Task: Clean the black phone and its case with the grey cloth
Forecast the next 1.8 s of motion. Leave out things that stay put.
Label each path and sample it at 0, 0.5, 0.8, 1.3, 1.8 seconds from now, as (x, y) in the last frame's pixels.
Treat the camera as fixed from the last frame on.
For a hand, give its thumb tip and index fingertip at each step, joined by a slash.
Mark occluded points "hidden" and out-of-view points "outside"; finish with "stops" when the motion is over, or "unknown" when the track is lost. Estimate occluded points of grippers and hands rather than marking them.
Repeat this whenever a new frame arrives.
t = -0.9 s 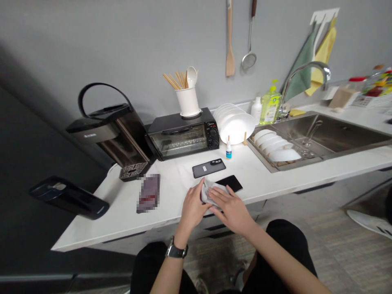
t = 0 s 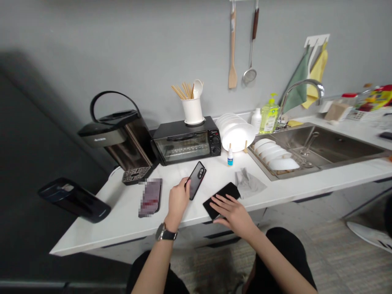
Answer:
black phone: (222, 200) (211, 198) (202, 196) (203, 194) (211, 188)
black-rimmed phone case: (195, 180) (202, 191) (200, 193) hidden hidden
left hand: (191, 182)/(191, 178) (195, 195)/(199, 189) (187, 194)/(193, 191) (197, 210)/(190, 190) (208, 205)/(200, 182)
right hand: (216, 218)/(210, 205) (216, 207)/(202, 202) (197, 210)/(187, 203) (209, 189)/(205, 185) (219, 181)/(221, 173)

